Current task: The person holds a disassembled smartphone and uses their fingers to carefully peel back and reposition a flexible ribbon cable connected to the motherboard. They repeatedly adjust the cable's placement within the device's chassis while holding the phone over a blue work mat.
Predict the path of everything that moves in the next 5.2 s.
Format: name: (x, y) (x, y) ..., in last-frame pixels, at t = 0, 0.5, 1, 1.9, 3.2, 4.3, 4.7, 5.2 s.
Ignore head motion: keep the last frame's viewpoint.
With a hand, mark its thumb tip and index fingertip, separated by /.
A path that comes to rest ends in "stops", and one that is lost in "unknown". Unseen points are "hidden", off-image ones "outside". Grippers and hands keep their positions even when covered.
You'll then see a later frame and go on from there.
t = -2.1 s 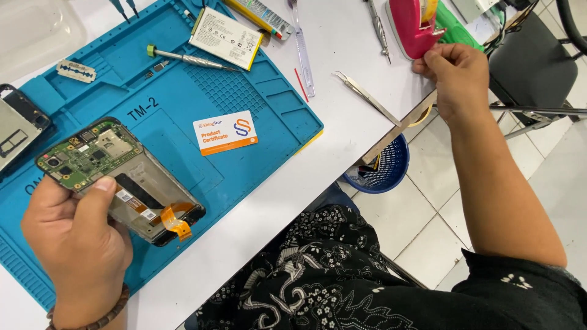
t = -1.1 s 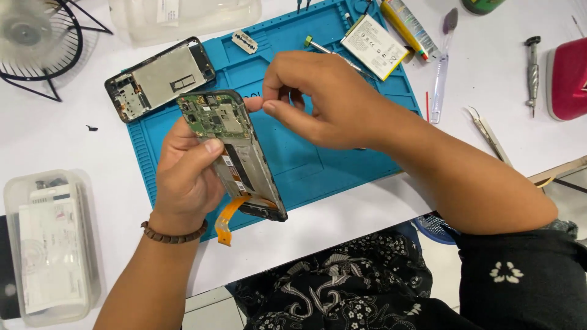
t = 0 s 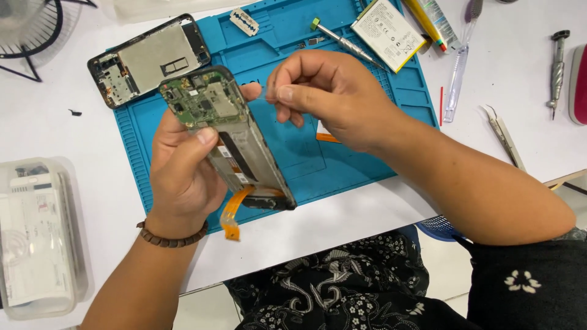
disassembled smartphone with green motherboard: (229, 138) (248, 127) (256, 122) (249, 119) (255, 119) (255, 121) (255, 127) (251, 132)
orange ribbon cable: (233, 206) (293, 189) (299, 180) (295, 172) stops
small piece of clear tape: (267, 93) (257, 44) (277, 25) (250, 128) (251, 126) (251, 127) (247, 133) hidden
left hand: (212, 131)/(224, 92) (238, 130)/(240, 112) (256, 139)/(253, 106) (250, 134)/(250, 117) (257, 137)/(256, 132) (257, 140)/(251, 150) (243, 139)/(241, 160) (235, 141)/(222, 174)
right hand: (278, 91)/(276, 97) (249, 137)/(275, 63) (257, 126)/(281, 44) (255, 122)/(258, 125) (254, 116)/(263, 122) (258, 118)/(266, 121) (253, 125)/(264, 126) (255, 126)/(287, 113)

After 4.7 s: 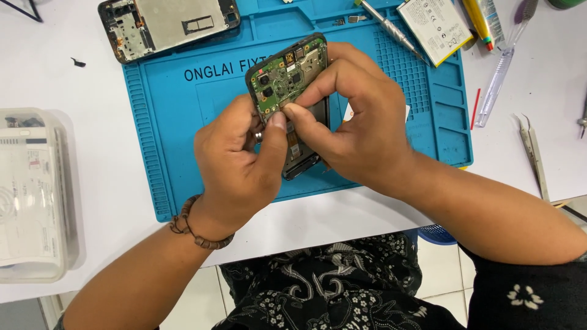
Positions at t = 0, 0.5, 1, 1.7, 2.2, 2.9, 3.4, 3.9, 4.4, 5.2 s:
disassembled smartphone with green motherboard: (293, 104) (288, 108) (287, 103) (287, 98) (279, 94) (269, 99) (267, 103) (265, 105) stops
orange ribbon cable: (326, 160) (328, 162) (314, 181) (328, 162) (313, 158) (267, 180) (266, 183) (265, 184) (269, 191) (266, 193)
left hand: (279, 116)/(271, 139) (269, 116)/(250, 151) (277, 103)/(276, 97) (265, 100)/(242, 129) (264, 92)/(270, 74) (288, 108)/(251, 53) (289, 108)/(248, 66) (293, 111)/(247, 69) (293, 118)/(243, 82) (293, 119)/(245, 86)
right hand: (291, 100)/(304, 104) (293, 102)/(334, 92) (301, 97)/(338, 63) (308, 90)/(338, 36) (331, 69)/(327, 36) (319, 87)/(322, 78) (319, 85)/(323, 90) (318, 86)/(317, 95) (314, 93)/(314, 104) (313, 94)/(312, 107)

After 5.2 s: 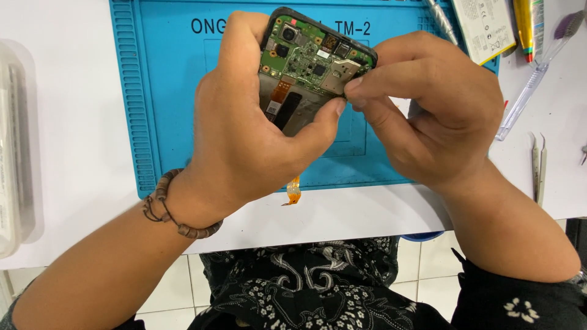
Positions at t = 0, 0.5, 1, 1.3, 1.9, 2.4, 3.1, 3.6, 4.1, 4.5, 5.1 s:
disassembled smartphone with green motherboard: (303, 87) (303, 91) (300, 92) (303, 88) (314, 88) (314, 93) (320, 106) (327, 107) (331, 106) stops
orange ribbon cable: (293, 191) (286, 192) (285, 196) (288, 195) (309, 187) (314, 192) (326, 190) (328, 188) (331, 186) stops
left hand: (338, 106)/(289, 55) (337, 105)/(283, 64) (336, 107)/(279, 73) (342, 100)/(291, 62) (338, 98)/(299, 58) (336, 102)/(299, 66) (341, 114)/(301, 90) (345, 115)/(310, 98) (349, 115)/(313, 99) stops
right hand: (360, 79)/(358, 94) (354, 83)/(354, 94) (349, 90)/(353, 99) (358, 91)/(376, 82) (363, 90)/(409, 50) (366, 94)/(421, 43) (377, 97)/(384, 73) (380, 95)/(386, 80) stops

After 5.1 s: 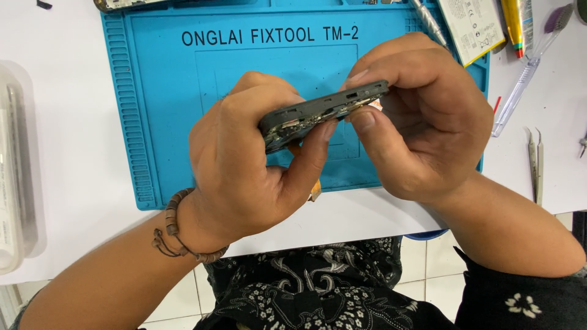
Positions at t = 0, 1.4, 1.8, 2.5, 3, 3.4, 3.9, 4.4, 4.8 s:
disassembled smartphone with green motherboard: (314, 114) (311, 110) (322, 103) (310, 111) (289, 90) (290, 79) (306, 68) (330, 73) (330, 68)
orange ribbon cable: (316, 190) (335, 192) (347, 185) (330, 178) (321, 153) (335, 135) (372, 71) (386, 57) (419, 59)
left hand: (329, 122)/(295, 109) (312, 100)/(304, 82) (295, 90)/(276, 116) (299, 89)/(289, 77) (279, 62)/(269, 53) (276, 56)/(264, 24) (279, 64)/(261, 24) (310, 111)/(293, 23) (320, 116)/(290, 21)
right hand: (360, 103)/(364, 83) (350, 82)/(359, 66) (359, 67)/(369, 56) (333, 70)/(343, 71) (419, 6)/outside (428, 96)/(433, 60) (346, 97)/(379, 75) (355, 80)/(378, 57) (361, 87)/outside

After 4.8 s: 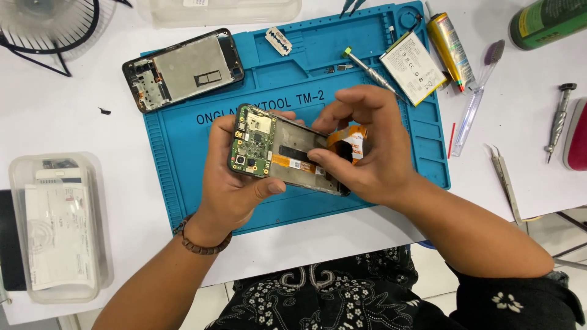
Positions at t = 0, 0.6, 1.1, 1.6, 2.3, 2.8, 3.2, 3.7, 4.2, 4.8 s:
disassembled smartphone with green motherboard: (286, 150) (292, 156) (292, 160) (290, 160) (290, 159) (292, 160) (291, 162) (290, 161) (289, 160) (285, 160)
orange ribbon cable: (344, 135) (321, 123) (307, 148) (306, 152) (305, 152) (304, 154) (302, 154) (299, 154) (297, 156) (303, 154)
left hand: (279, 184)/(259, 125) (288, 194)/(264, 133) (292, 200)/(268, 138) (291, 201)/(268, 137) (295, 201)/(267, 111) (294, 205)/(275, 115) (296, 204)/(272, 115) (294, 208)/(270, 116) (292, 209)/(272, 115) (271, 190)/(262, 104)
right hand: (313, 154)/(343, 102) (310, 150)/(323, 141) (309, 153)/(297, 139) (310, 153)/(293, 140) (311, 154)/(292, 141) (310, 155)/(291, 142) (310, 154)/(289, 142) (305, 163)/(292, 140) (310, 176)/(294, 137) (328, 145)/(314, 106)

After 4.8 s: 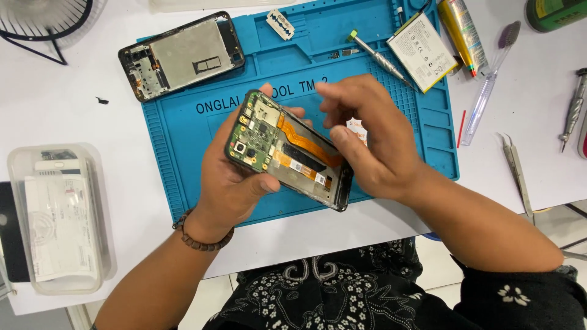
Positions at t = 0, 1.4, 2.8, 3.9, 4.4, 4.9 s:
disassembled smartphone with green motherboard: (288, 149) (260, 124) (256, 134) (247, 137) stops
orange ribbon cable: (306, 143) (279, 138) (278, 151) (267, 154) stops
left hand: (274, 181)/(263, 91) (274, 132)/(257, 103) (266, 129)/(261, 136) (253, 132)/(215, 163) (255, 131)/(232, 160) (253, 133)/(224, 166)
right hand: (333, 133)/(318, 92) (295, 158)/(293, 135) (301, 168)/(290, 136) outside outside outside

